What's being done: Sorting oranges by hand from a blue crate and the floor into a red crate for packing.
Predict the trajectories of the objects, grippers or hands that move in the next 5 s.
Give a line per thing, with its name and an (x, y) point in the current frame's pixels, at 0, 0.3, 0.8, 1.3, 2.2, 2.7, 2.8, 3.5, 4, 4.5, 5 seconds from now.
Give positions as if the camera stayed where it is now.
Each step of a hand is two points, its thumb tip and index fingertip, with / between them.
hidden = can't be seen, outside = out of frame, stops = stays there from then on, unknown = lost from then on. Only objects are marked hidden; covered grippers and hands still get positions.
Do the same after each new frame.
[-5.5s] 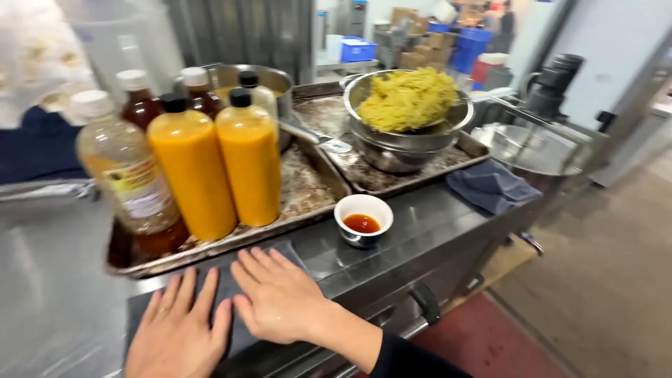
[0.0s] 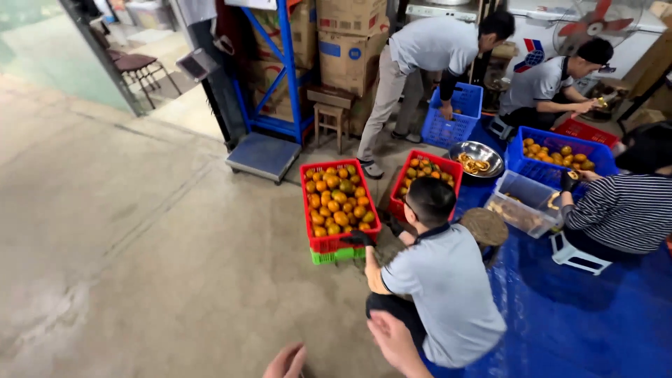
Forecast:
yellowish orange: hidden hidden hidden hidden (303, 178) (305, 182) (305, 182) (304, 180) (295, 159) (295, 160) (300, 162)
left hand: (304, 350)/(306, 348) (317, 203)/(322, 193) (270, 187)/(277, 183) (292, 167)/(295, 164) (308, 185)/(307, 176) (309, 189)/(309, 181) (309, 188)/(309, 181) (308, 186)/(309, 179) (293, 159)/(303, 162) (295, 158)/(303, 161) (299, 160)/(307, 166)
right hand: (369, 324)/(368, 316) (314, 211)/(323, 199) (309, 181)/(307, 177) (311, 176)/(314, 172) (311, 177)/(320, 166) (327, 168)/(323, 168) (311, 168)/(319, 158) (317, 172)/(314, 164) (324, 178)/(321, 177) stops

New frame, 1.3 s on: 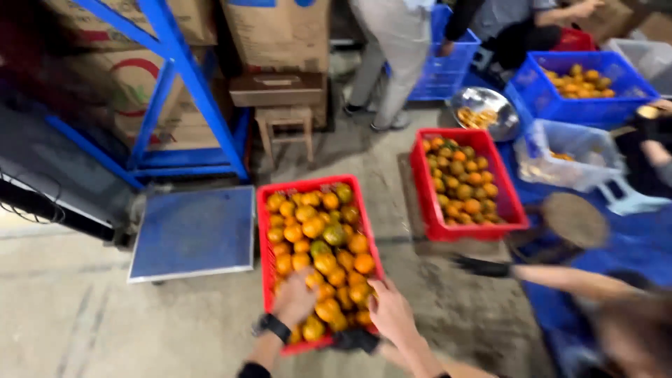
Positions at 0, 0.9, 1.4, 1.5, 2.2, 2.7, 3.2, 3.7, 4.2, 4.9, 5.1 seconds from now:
glossy orange: hidden (331, 250) (352, 254) (339, 256) (343, 260) (344, 265) (344, 268) (345, 268) (338, 267) (333, 250) (333, 250)
yellowish orange: hidden (316, 263) (319, 265) (318, 265) (317, 264) (296, 249) (302, 257) (312, 255) (312, 255) (296, 247) (293, 254)
large green-tinged orange: hidden hidden hidden hidden hidden (327, 296) (327, 296) (327, 296) (327, 296) (326, 292) (353, 267)
left hand: (318, 288)/(313, 271) (328, 269)/(317, 251) (330, 271)/(321, 256) (329, 271)/(321, 255) (329, 271)/(319, 254) (287, 245)/(310, 244) (294, 247)/(313, 245) (305, 247)/(322, 249) (306, 251)/(319, 245) (297, 241)/(295, 236) (296, 248)/(286, 243)
right hand: (373, 299)/(370, 282) (333, 259)/(339, 234) (374, 249)/(357, 243) (345, 262)/(355, 242) (356, 263)/(350, 255) (365, 259)/(351, 254) (361, 260)/(355, 255) (360, 264)/(352, 258) (351, 262)/(351, 255) (322, 298)/(325, 283) (364, 260)/(344, 258)

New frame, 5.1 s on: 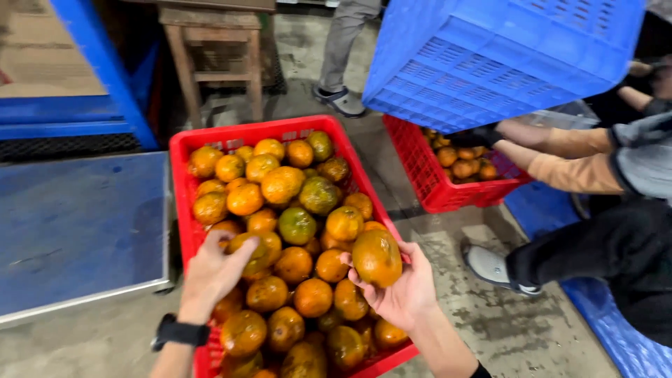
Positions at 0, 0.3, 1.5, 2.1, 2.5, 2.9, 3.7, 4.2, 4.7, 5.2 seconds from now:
yellowish orange: (253, 252) (243, 265) (234, 273) stops
large green-tinged orange: (377, 257) (375, 255) (349, 276) (341, 284) (315, 297) (296, 312) stops
blemished green orange: (319, 195) (319, 195) (319, 195) (319, 195) (314, 187) (336, 214) (328, 241) (322, 246) (333, 254) (503, 197)
left hand: (257, 240)/(235, 239) (252, 245)/(234, 253) (341, 289)/(337, 250) (334, 283)/(342, 255) (323, 304)/(317, 283) (310, 238)/(297, 216) (326, 247)/(328, 214) (316, 250)/(321, 218) (333, 268)/(325, 221) (337, 278)/(330, 243)
right hand: (392, 243)/(349, 247) (380, 270)/(382, 235) (337, 300)/(365, 257) (329, 311)/(337, 264) (309, 207)/(325, 168) (336, 243)/(341, 194) (326, 270)/(333, 217) (326, 255)/(329, 223) (340, 253)/(334, 226) (524, 197)/(513, 191)

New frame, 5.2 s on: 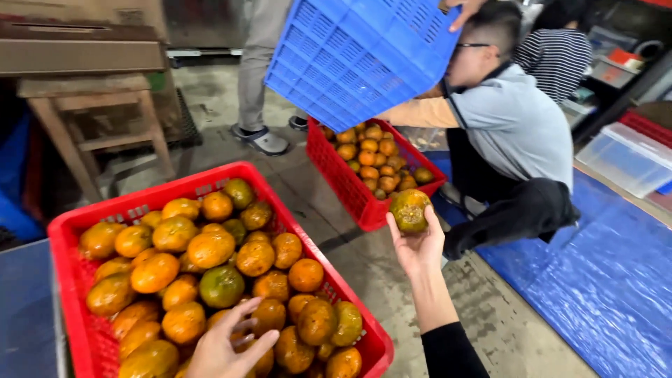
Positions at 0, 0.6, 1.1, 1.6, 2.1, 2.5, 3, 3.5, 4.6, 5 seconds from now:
glossy orange: (255, 257) (255, 257) (255, 257) (255, 257) (255, 257) (255, 257) (255, 257) (253, 259) (216, 310) (169, 289)
blemished green orange: (411, 210) (350, 232) (248, 207) (210, 293) outside outside stops
brownish orange: hidden hidden hidden hidden (334, 314) (314, 329) (270, 305) (245, 327) stops
left hand: (274, 333)/(262, 297) (293, 326)/(262, 276) (257, 331)/(235, 299) (228, 315)/(179, 274) outside outside (245, 331)/(232, 311) (212, 322)/(204, 306) (232, 332)/(204, 288) (149, 345)/(135, 304)
right hand: (426, 206)/(418, 201) (363, 223)/(353, 217) (255, 189)/(260, 191) (240, 289)/(227, 288) (365, 354)/(353, 320) (298, 352)/(289, 300) (255, 332)/(258, 284) (261, 277)/(251, 237) (215, 326)/(226, 287) (167, 284)/(163, 268)

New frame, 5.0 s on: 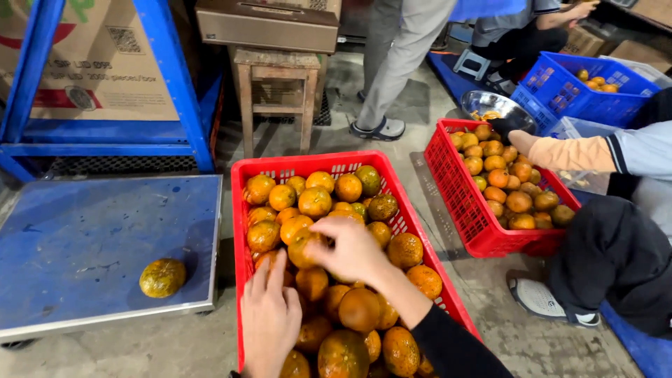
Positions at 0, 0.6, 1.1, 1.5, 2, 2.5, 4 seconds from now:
olive-green orange: (368, 180) (368, 180) (391, 292) (373, 308) (380, 320) (389, 216) (388, 213)
small bright orange: (423, 281) (423, 281) (423, 281) (423, 281) (423, 281) (423, 281) (416, 307)
left hand: (284, 290)/(282, 252) (296, 284)/(284, 265) (383, 323)/(371, 272) (374, 326)/(364, 279) (387, 327)/(375, 291) (330, 287)/(323, 268) (430, 342)/(408, 289)
right hand: (310, 245)/(308, 229) (386, 218)/(373, 192) (392, 309)/(411, 283) (381, 342)/(391, 286) (373, 352)/(395, 294) (382, 229)/(403, 209) (437, 305)/(423, 292)

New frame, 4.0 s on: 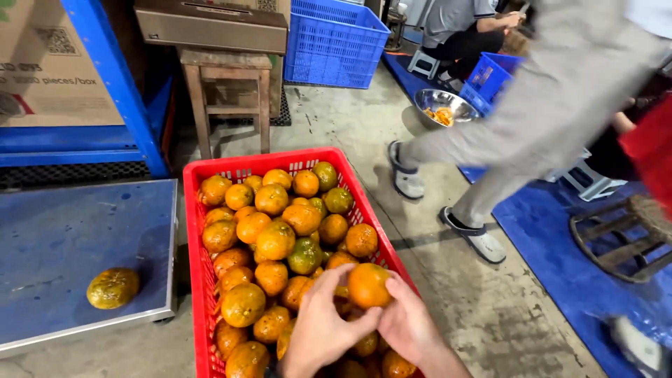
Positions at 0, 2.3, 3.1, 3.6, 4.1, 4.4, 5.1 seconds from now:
small bright orange: (370, 285) (357, 239) stops
yellow-green orange: hidden (406, 325) (369, 324) (372, 329) (362, 253) (358, 216) (358, 216)
left hand: (377, 309)/(357, 266) outside (344, 320)/(366, 303) (361, 336)/(358, 300) (375, 345)/(377, 325) (233, 264)/(211, 244) (216, 288)/(194, 257)
right hand: (387, 280)/(376, 270) (413, 353)/(394, 308) (381, 322)/(365, 303) (386, 311)/(362, 308) (347, 223)/(358, 200) (258, 204)/(250, 178) (198, 206)/(214, 175)

